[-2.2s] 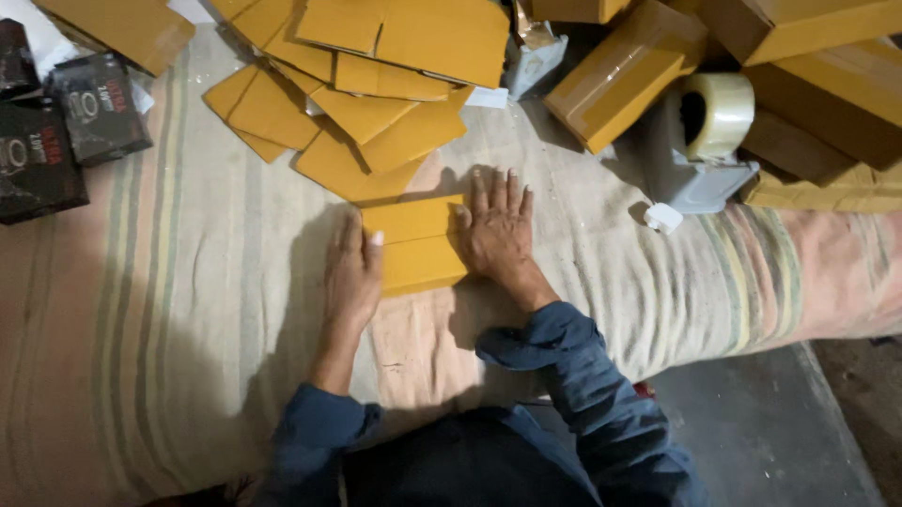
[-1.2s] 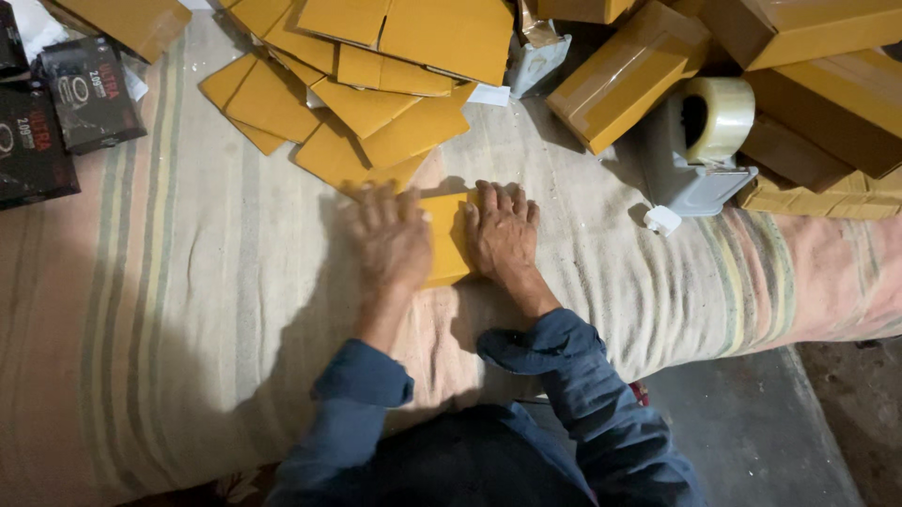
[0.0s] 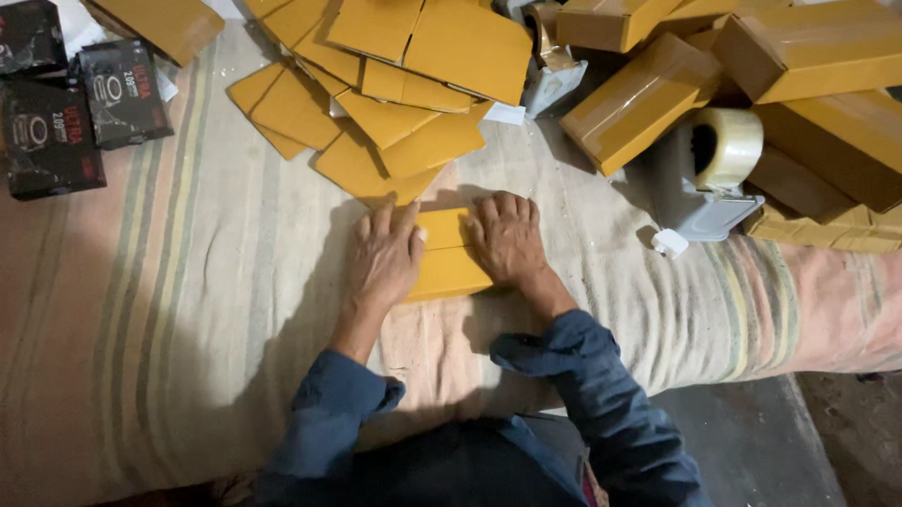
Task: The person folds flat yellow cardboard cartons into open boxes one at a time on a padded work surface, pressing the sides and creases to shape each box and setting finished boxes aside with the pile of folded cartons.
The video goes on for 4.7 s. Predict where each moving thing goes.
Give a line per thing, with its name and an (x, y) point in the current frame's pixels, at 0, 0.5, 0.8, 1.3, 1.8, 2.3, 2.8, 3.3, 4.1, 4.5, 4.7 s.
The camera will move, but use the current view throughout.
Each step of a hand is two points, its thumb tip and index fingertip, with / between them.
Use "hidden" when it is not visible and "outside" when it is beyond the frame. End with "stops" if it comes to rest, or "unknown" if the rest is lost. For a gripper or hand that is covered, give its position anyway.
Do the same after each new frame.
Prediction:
yellow cardboard box: (444, 253) (441, 251) (445, 251) (440, 249) (441, 251) (448, 261) (260, 306) hidden hidden hidden hidden
yellow cardboard carton: (434, 141) (434, 141) (434, 141) (434, 141) (434, 141) (434, 141) (434, 141) (434, 141) (505, 261) (476, 278) (478, 253)
left hand: (424, 236)/(416, 202) (431, 307)/(427, 238) (434, 308)/(426, 234) (418, 262)/(397, 225) (423, 249)/(379, 221) (398, 263)/(375, 232) (397, 259)/(394, 244) (417, 271)/(412, 261) (387, 246)/(372, 224) (340, 245)/(368, 235) (342, 246)/(369, 222)
right hand: (465, 227)/(476, 203) (453, 301)/(449, 226) (456, 300)/(467, 223) (474, 264)/(493, 216) (468, 239)/(504, 199) (501, 247)/(510, 219) (370, 310)/(367, 274) (440, 177)/(436, 170) (598, 282)/(588, 267) (591, 264)/(580, 250) (606, 240)/(586, 208)

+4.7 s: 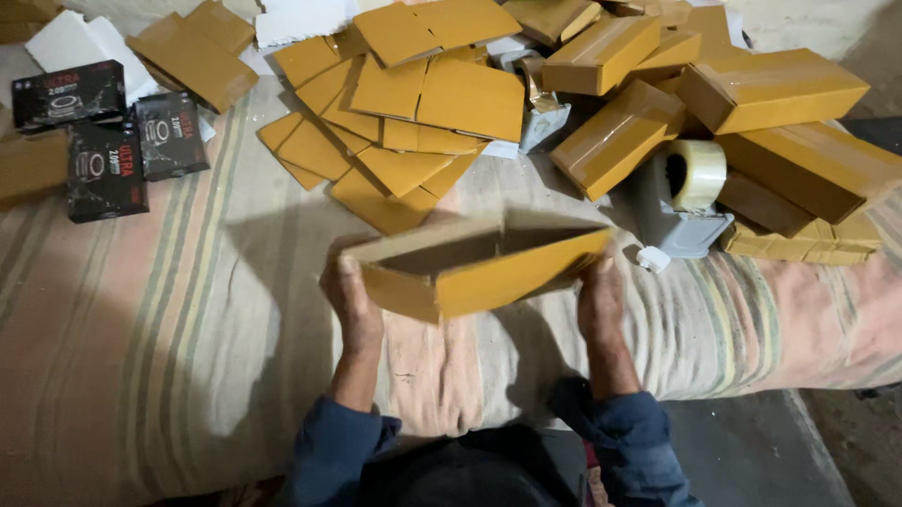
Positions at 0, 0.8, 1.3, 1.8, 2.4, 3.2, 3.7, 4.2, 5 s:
yellow cardboard carton: (476, 268) (488, 251) (523, 248) (462, 275) (470, 270) (461, 284) (469, 286) stops
left hand: (354, 262)/(378, 243) (501, 355)/(450, 270) (491, 325)/(463, 285) (421, 314)/(398, 227) (437, 330)/(418, 278) (435, 282)/(407, 233) (378, 290)/(386, 255) (459, 282)/(451, 244) (479, 260)/(464, 255)
right hand: (596, 259)/(577, 231) (507, 245)/(512, 224) (507, 279)/(525, 277) (528, 273)/(539, 244) (504, 299)/(497, 209) (496, 256)/(534, 206) (389, 299)/(397, 250) (491, 268)/(497, 237) (502, 264)/(502, 237)

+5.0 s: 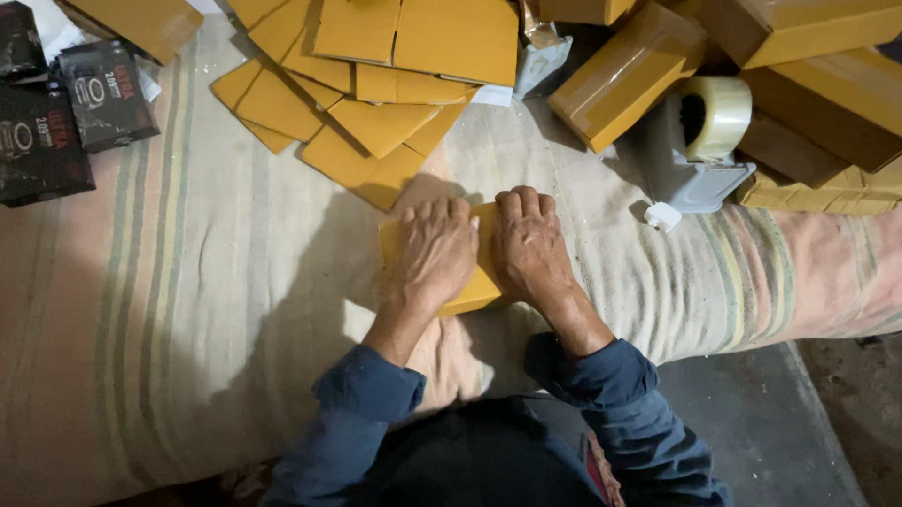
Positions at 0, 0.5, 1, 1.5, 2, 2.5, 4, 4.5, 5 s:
yellow cardboard carton: (462, 261) (463, 260) (457, 263) (457, 258) (453, 257) (453, 256) (460, 263) (467, 225) (453, 240)
left hand: (473, 224)/(456, 218) (434, 232)/(428, 216) (442, 232)/(442, 198) (440, 320)/(432, 245) (436, 317)/(397, 250) (423, 258)/(401, 215) (410, 272)/(405, 234) (424, 275)/(440, 252) (437, 296)/(389, 257)
right hand: (498, 227)/(497, 197) (438, 228)/(448, 216) (464, 301)/(484, 211) (503, 288)/(492, 220) (513, 289)/(515, 226) (483, 259)/(499, 205) (513, 251)/(520, 216) (521, 230)/(545, 170) (522, 247)/(529, 234)

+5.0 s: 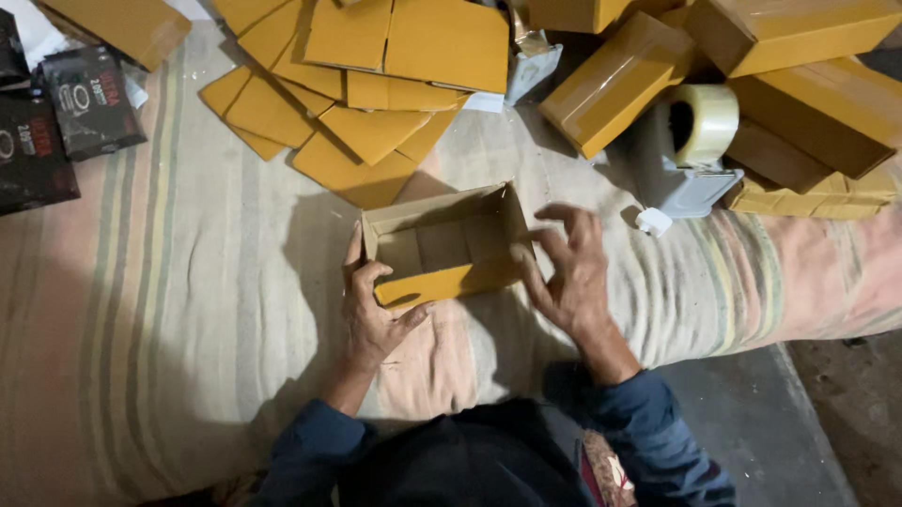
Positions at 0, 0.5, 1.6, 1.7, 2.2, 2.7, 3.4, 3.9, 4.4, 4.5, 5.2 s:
left hand: (431, 303)/(382, 264) (441, 300)/(400, 241) (400, 269)/(366, 216) (393, 284)/(362, 219) (369, 284)/(338, 226) (475, 226)/(460, 192) (424, 224)/(411, 214) (422, 205)/(414, 210) (414, 204)/(407, 192) (415, 208)/(411, 203) (435, 303)/(422, 237)
right hand: (515, 254)/(521, 240) (461, 243)/(455, 180) (433, 251)/(463, 197) (402, 255)/(426, 203) (440, 225)/(470, 182) (482, 221)/(495, 189) (433, 228)/(449, 201) (441, 207)/(454, 210) (417, 211)/(426, 207) (443, 212)/(454, 207) (440, 298)/(439, 216)

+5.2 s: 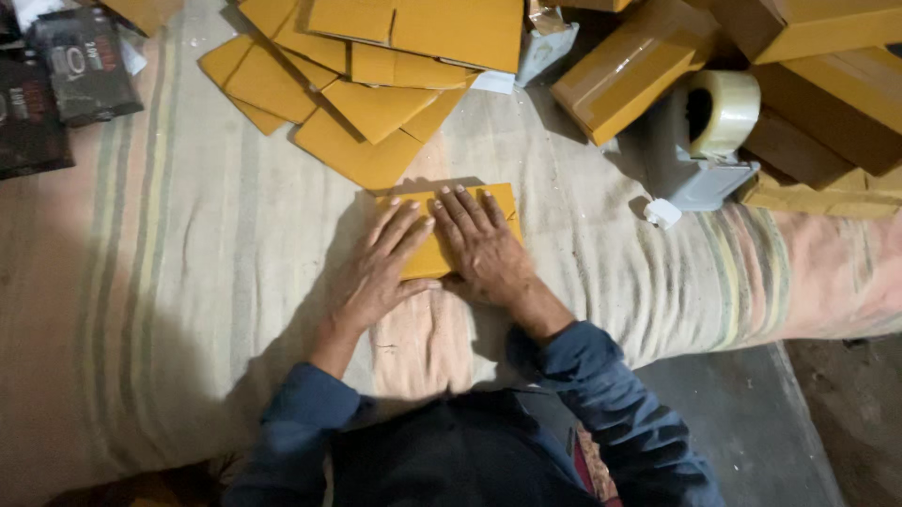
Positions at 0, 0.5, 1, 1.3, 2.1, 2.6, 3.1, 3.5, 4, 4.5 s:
left hand: (435, 288)/(425, 220) (444, 287)/(441, 215) (431, 247)/(407, 204) (422, 228)/(403, 189) (435, 205)/(413, 177) (433, 192)/(426, 191) (418, 209)/(387, 184) (417, 230)/(376, 202) (411, 256)/(376, 207) (426, 330)/(402, 251)
right hand: (440, 283)/(442, 200) (451, 285)/(452, 197) (466, 245)/(484, 189) (474, 225)/(493, 183) (464, 203)/(492, 168) (436, 196)/(442, 187) (480, 191)/(495, 180) (492, 215)/(518, 178) (493, 237)/(515, 183) (486, 281)/(486, 232)

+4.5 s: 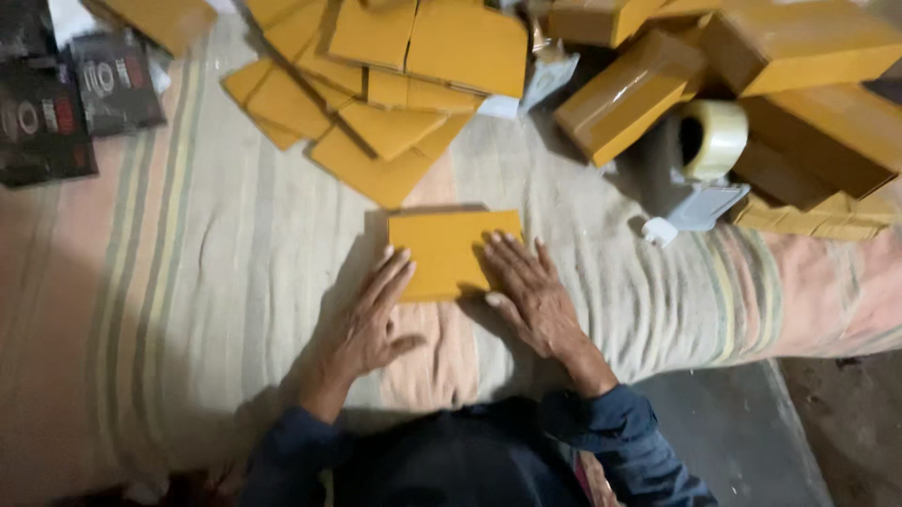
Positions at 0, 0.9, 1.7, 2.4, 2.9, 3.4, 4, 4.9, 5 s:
left hand: (431, 343)/(409, 265) (428, 267)/(417, 244) (404, 223)/(397, 214) (400, 219)/(402, 209) (400, 220)/(403, 209) (406, 216)/(411, 207) (423, 241)/(424, 213) (433, 311)/(424, 236) (433, 305)/(417, 233)
right hand: (490, 295)/(490, 249) (481, 226)/(501, 194) (481, 223)/(493, 199) (452, 218)/(461, 222) (415, 227)/(424, 224) (421, 242)/(435, 230) (479, 233)/(493, 203) (475, 304)/(490, 230) (475, 301)/(493, 227)

